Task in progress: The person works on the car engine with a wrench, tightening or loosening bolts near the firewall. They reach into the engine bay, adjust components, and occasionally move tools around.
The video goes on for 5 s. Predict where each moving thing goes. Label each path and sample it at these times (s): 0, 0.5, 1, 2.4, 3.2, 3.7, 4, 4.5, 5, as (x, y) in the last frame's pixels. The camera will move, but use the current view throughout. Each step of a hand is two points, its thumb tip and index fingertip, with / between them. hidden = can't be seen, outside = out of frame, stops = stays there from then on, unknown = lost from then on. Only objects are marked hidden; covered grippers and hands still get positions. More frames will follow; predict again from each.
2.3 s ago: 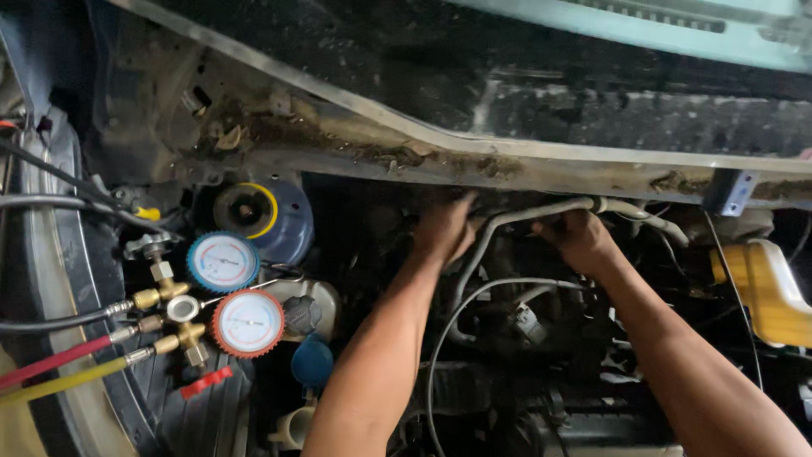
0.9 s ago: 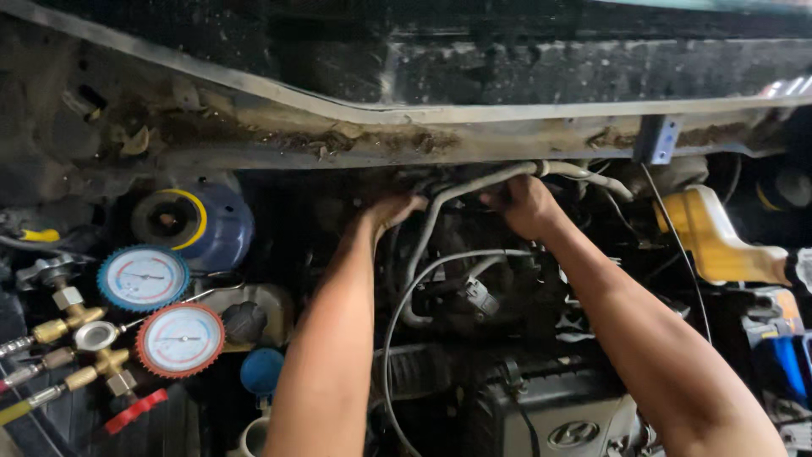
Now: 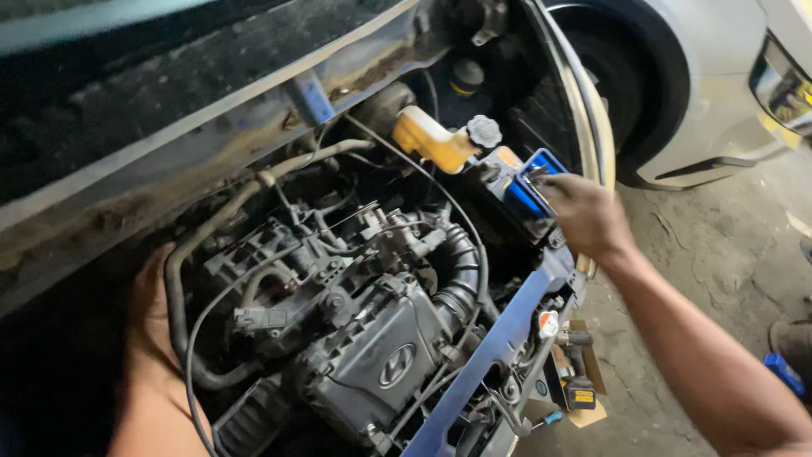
silver ring wrench: hidden hidden (579, 295) hidden hidden (275, 251) (260, 265) (265, 273) (258, 243)
metal ratchet handle: (543, 180) (568, 192) stops
left hand: (170, 251)/(186, 249) (166, 240)/(186, 238) (178, 229)/(192, 217) (190, 225)/(198, 220) (199, 231)/(197, 241) (212, 239)/(214, 234) (201, 230)/(202, 238) (208, 228)/(210, 236) (212, 231)/(203, 252)
right hand: (535, 194)/(535, 185) (593, 218)/(599, 228) (588, 287)/(576, 289) (231, 230)/(247, 225) (240, 241)/(231, 227) (264, 239)/(271, 238) (249, 245)/(257, 245) (232, 238)/(243, 231) (309, 251)/(309, 239)

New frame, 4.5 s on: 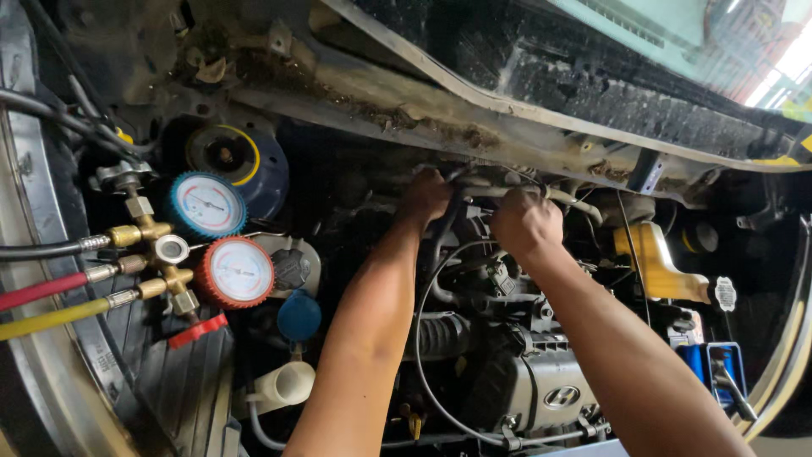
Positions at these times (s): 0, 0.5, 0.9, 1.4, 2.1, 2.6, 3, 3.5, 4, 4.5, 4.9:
silver ring wrench: (499, 254) (556, 241) (665, 413) (626, 441) (626, 432) outside outside outside outside outside outside
left hand: (450, 187)/(440, 191) (445, 190)/(420, 196) (429, 199)/(410, 198) (438, 207)/(429, 195) (432, 203)/(413, 196) (486, 373)/(465, 333) outside unknown
right hand: (506, 216)/(508, 216) (594, 276)/(592, 267) (649, 432)/(647, 435) outside outside outside outside outside outside outside outside

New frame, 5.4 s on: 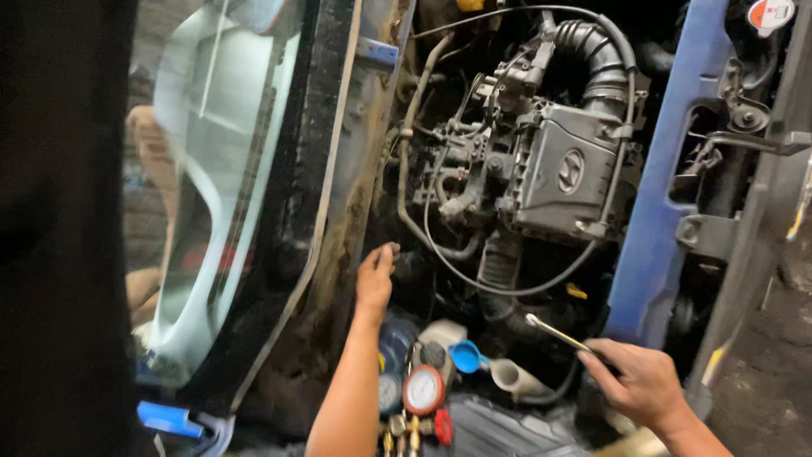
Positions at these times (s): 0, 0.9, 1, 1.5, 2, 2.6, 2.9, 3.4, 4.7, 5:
silver ring wrench: (562, 336) (574, 349) (578, 363) outside outside outside outside outside outside outside
left hand: (388, 249)/(396, 247) (400, 214)/(408, 212) (411, 249)/(415, 243) outside/(506, 428) outside/(566, 441) outside outside outside outside outside
right hand: (585, 356)/(589, 346) (592, 365)/(604, 362) (600, 382)/(614, 380) outside outside outside outside outside outside outside

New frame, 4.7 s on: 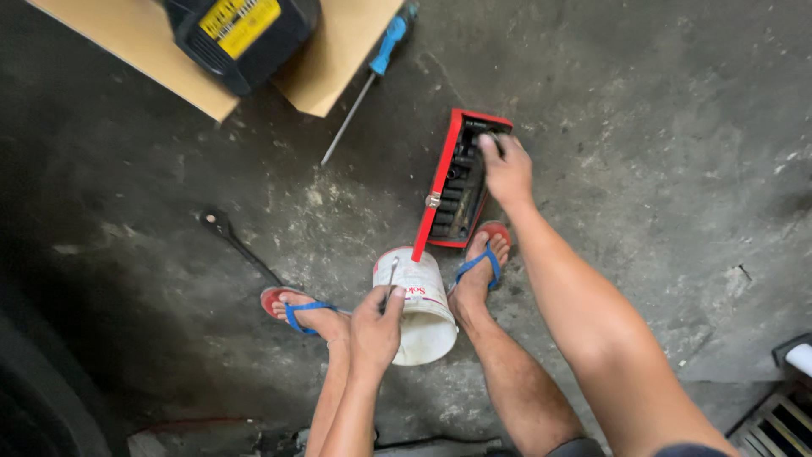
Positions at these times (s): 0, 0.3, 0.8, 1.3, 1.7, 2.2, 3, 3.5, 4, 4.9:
silver ring wrench: (390, 282) (425, 245) (450, 254) (403, 266) outside outside hidden hidden hidden hidden
dark metal socket: (486, 143) (499, 202) (491, 258) (472, 257) (442, 399) hidden hidden hidden hidden hidden
left hand: (402, 292)/(403, 293) (444, 248)/(443, 236) (463, 265)/(474, 251) (422, 265)/(430, 261) (349, 438)/(364, 416) outside unknown
right hand: (482, 141)/(487, 144) (496, 216)/(490, 185) (499, 274)/(475, 222) (467, 268)/(462, 234) (431, 416)/(430, 399) outside unknown

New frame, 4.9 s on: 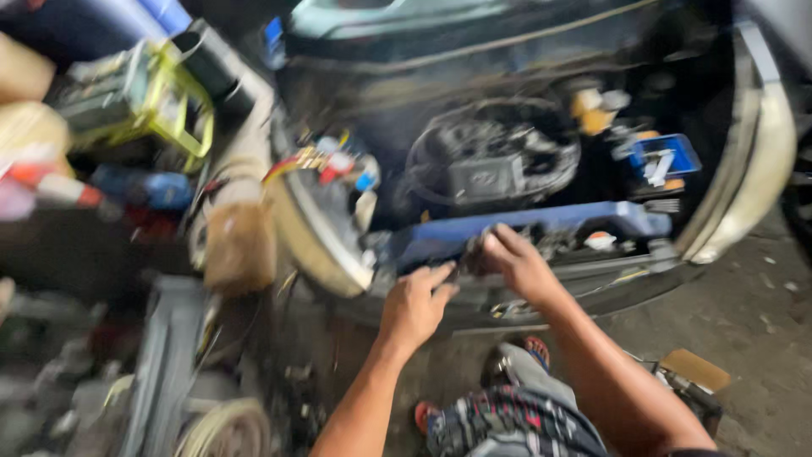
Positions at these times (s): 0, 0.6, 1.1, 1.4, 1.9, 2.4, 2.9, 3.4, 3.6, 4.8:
metal ratchet handle: (469, 259) (344, 327) (395, 228) (420, 176) (437, 160) (437, 163) hidden hidden hidden (434, 153)
dark metal socket: hidden hidden (402, 223) (423, 176) (442, 164) hidden hidden hidden hidden hidden
left hand: (459, 286)/(454, 263) (358, 330)/(358, 317) (392, 247)/(392, 240) (414, 196)/(413, 191) (427, 175)/(428, 166) (430, 172)/(437, 167) (426, 176)/(433, 169) (431, 180)/(434, 181) (435, 181)/(435, 180) (426, 165)/(430, 159)
right hand: (481, 248)/(476, 256) (376, 293)/(385, 302) (490, 224)/(494, 218) (625, 218)/(629, 224) (594, 216)/(600, 217) (576, 206)/(580, 210) (570, 201)/(574, 206) stops

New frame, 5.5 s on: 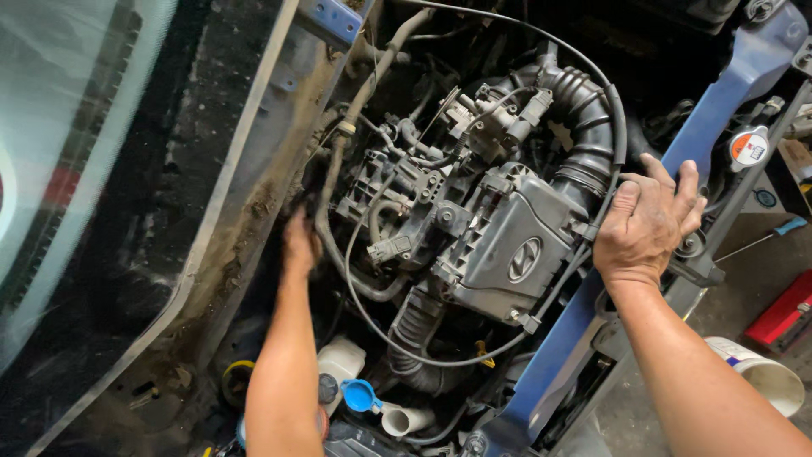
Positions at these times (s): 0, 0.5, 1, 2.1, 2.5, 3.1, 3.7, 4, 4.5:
metal ratchet handle: (308, 237) (314, 244) hidden (301, 266) (401, 398) outside outside outside outside
dark metal socket: hidden hidden hidden (302, 246) (369, 365) hidden hidden hidden hidden
left hand: (310, 215)/(312, 199) (317, 249)/(318, 223) (314, 224)/(323, 207) (303, 285)/(294, 271) (412, 417)/(404, 401) outside outside (571, 456)/(561, 432) outside/(541, 447)
right hand: (626, 186)/(624, 181) (628, 184)/(626, 181) (629, 186)/(627, 181) (639, 175)/(637, 171) (635, 198)/(632, 192) outside outside outside outside

